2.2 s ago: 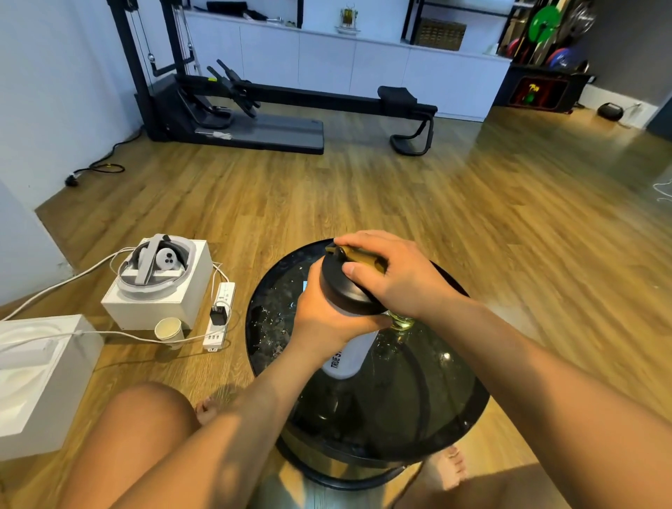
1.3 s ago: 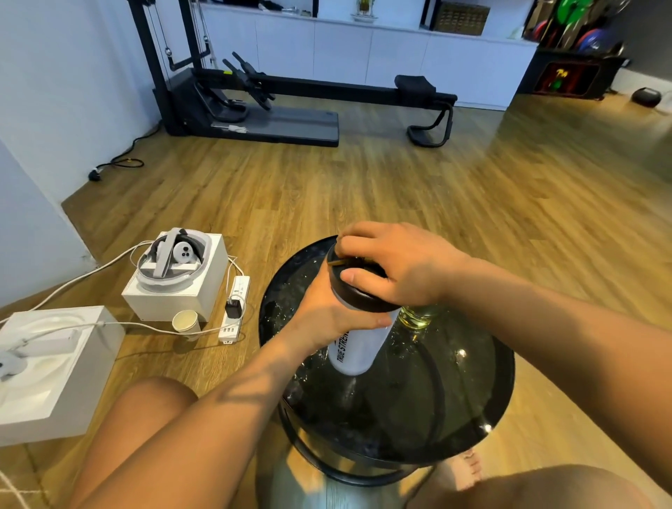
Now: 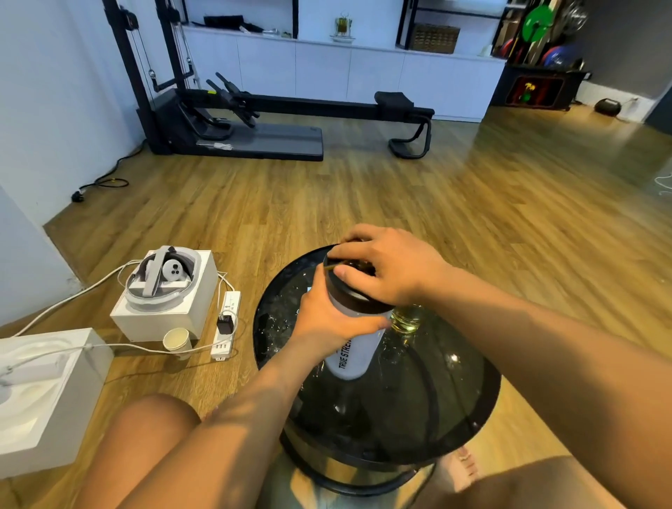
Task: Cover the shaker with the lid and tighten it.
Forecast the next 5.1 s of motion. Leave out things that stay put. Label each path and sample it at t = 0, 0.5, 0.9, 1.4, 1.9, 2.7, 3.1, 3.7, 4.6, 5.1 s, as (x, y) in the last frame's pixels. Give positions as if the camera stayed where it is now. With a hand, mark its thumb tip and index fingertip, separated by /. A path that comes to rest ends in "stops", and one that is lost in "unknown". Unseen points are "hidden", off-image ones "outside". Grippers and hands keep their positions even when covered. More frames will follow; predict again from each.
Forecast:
left hand: (388, 325)/(346, 267) (383, 325)/(351, 272) (390, 321)/(349, 269) (379, 321)/(350, 269) (393, 318)/(349, 266) (393, 324)/(352, 273) (402, 320)/(348, 270) (399, 316)/(341, 272) (392, 313)/(332, 272) (389, 322)/(342, 273)
right hand: (335, 267)/(325, 254) (335, 267)/(322, 245) (329, 256)/(334, 244) (333, 264)/(330, 239) (326, 261)/(342, 249) (329, 264)/(344, 252) (333, 259)/(358, 256) (328, 256)/(331, 247) (323, 256)/(326, 252) (324, 260)/(327, 254)

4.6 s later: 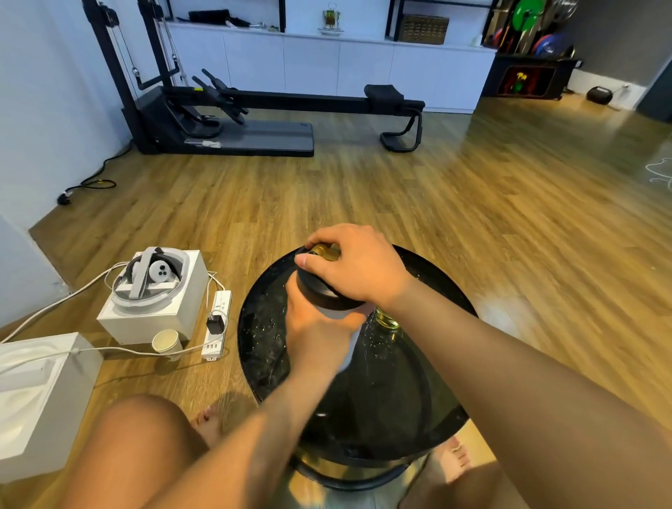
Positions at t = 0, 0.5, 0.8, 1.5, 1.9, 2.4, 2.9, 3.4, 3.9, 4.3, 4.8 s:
white shaker bottle: (338, 338) (335, 342) (332, 335) (326, 346) (320, 328) (318, 323) (319, 321) (319, 329) (317, 346) (322, 333) (317, 342)
black shaker lid with gold cap: (333, 276) (333, 278) (325, 281) (323, 283) (312, 280) (309, 278) (311, 276) (309, 280) (309, 283) (314, 280) (315, 280)
left hand: (372, 310)/(312, 269) (368, 318)/(322, 270) (367, 313)/(303, 276) (354, 323)/(310, 268) (358, 313)/(292, 278) (358, 311)/(289, 280) (358, 313)/(297, 277) (358, 322)/(305, 274) (345, 323)/(303, 270) (361, 317)/(293, 272) (341, 322)/(322, 267)
right hand: (297, 254)/(303, 250) (299, 258)/(304, 252) (287, 261)/(294, 255) (286, 265)/(291, 258) (274, 262)/(284, 252) (271, 259)/(280, 251) (272, 257)/(281, 249) (271, 264)/(280, 254) (272, 265)/(279, 256) (276, 260)/(283, 252) (280, 265)/(282, 250)

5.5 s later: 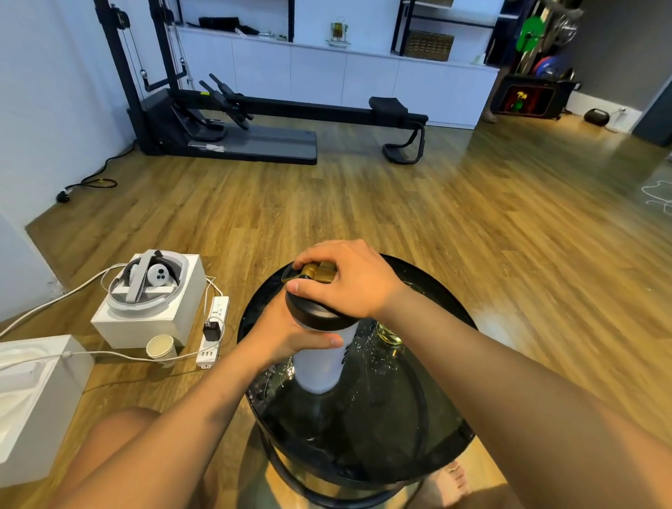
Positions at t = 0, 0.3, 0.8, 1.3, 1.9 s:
left hand: (343, 341)/(334, 287) (345, 340)/(334, 283) (347, 338)/(326, 282) (354, 333)/(319, 279) (361, 332)/(322, 281)

